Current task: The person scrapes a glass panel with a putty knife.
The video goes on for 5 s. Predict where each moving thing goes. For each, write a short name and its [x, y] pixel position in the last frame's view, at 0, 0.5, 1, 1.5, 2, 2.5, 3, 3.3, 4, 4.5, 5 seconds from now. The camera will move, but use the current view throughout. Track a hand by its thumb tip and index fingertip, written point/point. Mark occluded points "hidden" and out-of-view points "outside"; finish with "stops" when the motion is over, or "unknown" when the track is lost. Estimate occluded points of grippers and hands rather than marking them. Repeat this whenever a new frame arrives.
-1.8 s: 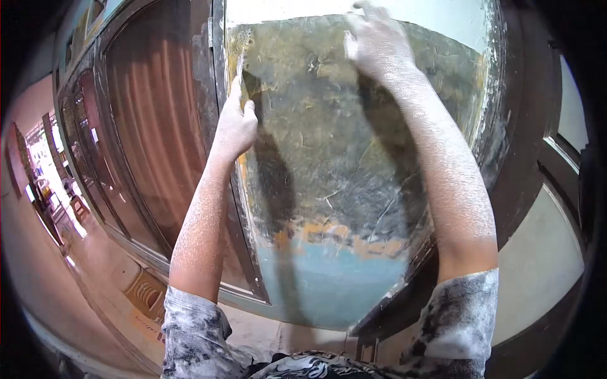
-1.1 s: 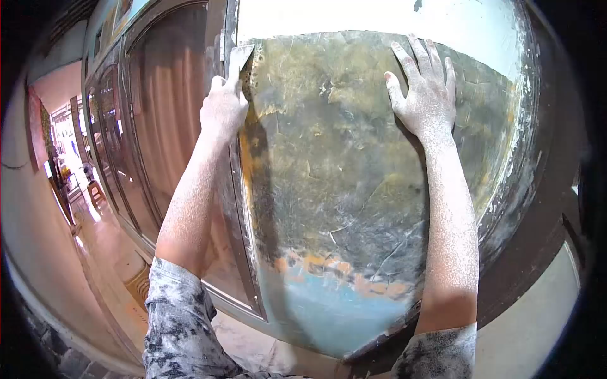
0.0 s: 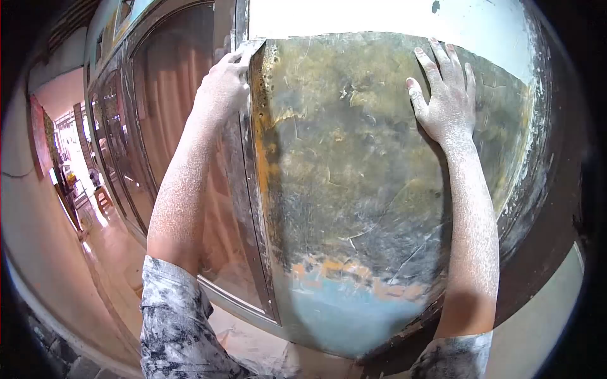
putty knife with orange handle: [249, 52] [253, 52] [261, 52] [271, 51] [286, 52] [302, 55] [325, 45] [329, 44] [359, 44] [397, 44] [412, 49]
left hand: [240, 74]/[247, 65] [242, 74]/[250, 60] [251, 74]/[260, 59] [258, 78]/[264, 73] [272, 78]/[272, 80] [291, 82]/[290, 82] [320, 69]/[317, 54] [323, 68]/[319, 69] [353, 70]/[348, 67] [397, 74]/[386, 61] [409, 78]/[397, 68]
right hand: [413, 77]/[418, 46] [405, 48]/[414, 15] stops

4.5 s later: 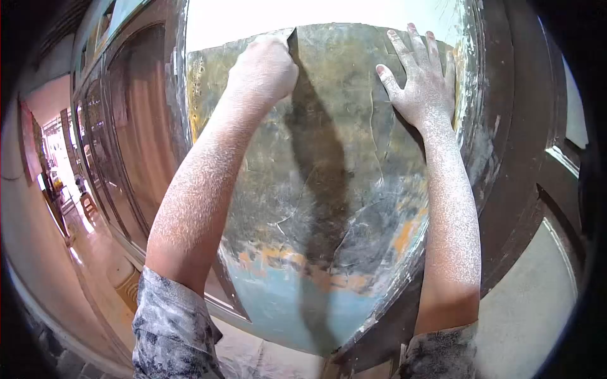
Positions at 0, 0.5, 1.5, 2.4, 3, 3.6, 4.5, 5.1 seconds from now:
putty knife with orange handle: [282, 37] [297, 37] [328, 23] [446, 74] [448, 63] [445, 64] [449, 56] [447, 51]
left hand: [280, 63]/[278, 54] [293, 64]/[288, 59] [322, 53]/[324, 31] [257, 64]/[238, 37] [241, 68]/[225, 42] stops
right hand: [385, 64]/[394, 30] [384, 66]/[393, 32] [385, 67]/[395, 37] [439, 102]/[442, 104] [449, 80]/[449, 75] [448, 77]/[450, 69] [446, 62]/[450, 57] [444, 57]/[453, 57]

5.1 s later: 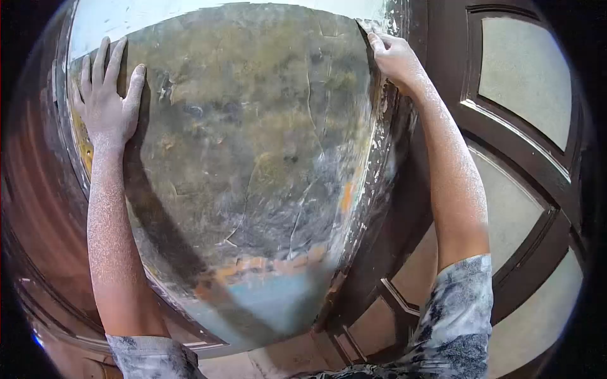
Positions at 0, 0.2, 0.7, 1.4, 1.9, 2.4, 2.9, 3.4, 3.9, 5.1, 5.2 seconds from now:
putty knife with orange handle: [371, 31] [373, 31] [371, 33] [361, 30] [351, 29] [339, 22] [316, 21] [308, 19] [287, 17] [218, 20] [209, 24]
right hand: [371, 38]/[372, 35] [373, 34]/[372, 29] [372, 35]/[373, 34] [359, 34]/[361, 36] [349, 34]/[351, 25] [332, 32]/[342, 31] [314, 24]/[319, 23] [306, 31]/[310, 27] [284, 18]/[298, 39] [214, 30]/[218, 33] [207, 30]/[216, 30]

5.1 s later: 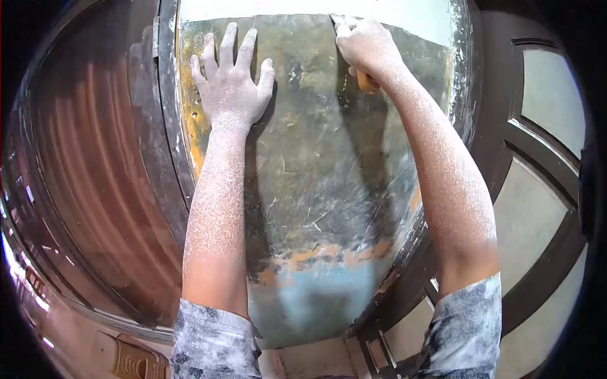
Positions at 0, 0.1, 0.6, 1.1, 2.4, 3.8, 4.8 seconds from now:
putty knife with orange handle: [345, 27] [339, 29] [330, 25] [309, 27] [268, 61] [283, 33] [263, 32]
left hand: [264, 62]/[252, 30] [266, 62]/[254, 29] [266, 71]/[253, 36] [267, 96]/[249, 47] [309, 119]/[278, 80] [280, 67]/[273, 30] [256, 67]/[258, 24]
right hand: [346, 36]/[340, 38] [341, 34]/[340, 36] [324, 26]/[335, 35] [304, 26]/[307, 33] [264, 67]/[267, 37] unknown

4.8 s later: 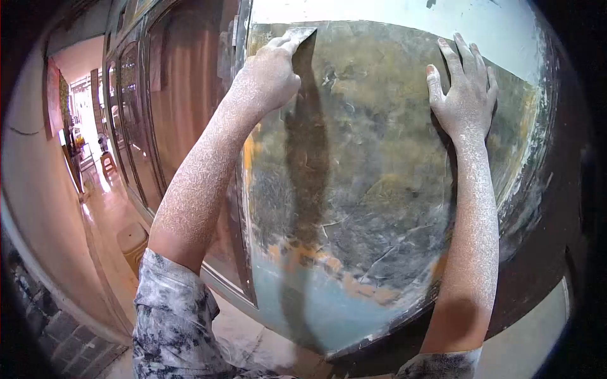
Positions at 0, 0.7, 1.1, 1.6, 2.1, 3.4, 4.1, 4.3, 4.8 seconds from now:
putty knife with orange handle: [295, 40] [274, 35] [258, 38] [249, 33] [247, 31] [310, 32] [337, 33] [343, 30] [360, 32]
left hand: [283, 69]/[295, 32] [267, 69]/[271, 36] [239, 68]/[254, 41] [228, 64]/[245, 37] [229, 62]/[247, 37] [293, 64]/[300, 48] [324, 56]/[320, 56] [334, 60]/[328, 59] [350, 60]/[341, 56]
right hand: [437, 67]/[444, 40] [396, 33]/[413, 8] [398, 35]/[413, 8] [396, 36]/[411, 10] [396, 35]/[412, 9] [397, 41]/[416, 17] [422, 53]/[438, 20] [439, 51]/[455, 22] [442, 52]/[459, 25]

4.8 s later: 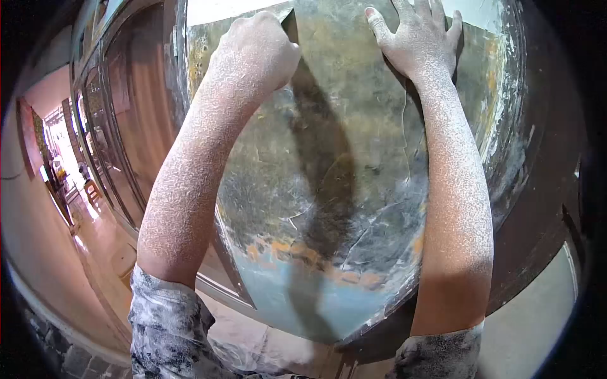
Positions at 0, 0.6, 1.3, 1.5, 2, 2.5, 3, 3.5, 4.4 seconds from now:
putty knife with orange handle: [280, 13] [279, 12] [306, 9] [308, 8] [259, 23] [244, 23] [226, 29] [216, 34] [201, 31]
left hand: [272, 44]/[267, 43] [273, 48]/[271, 53] [298, 48]/[295, 45] [309, 39]/[299, 31] [251, 55]/[250, 53] [237, 55]/[237, 51] [220, 57]/[224, 51] [207, 62]/[211, 58] [191, 59]/[199, 46]

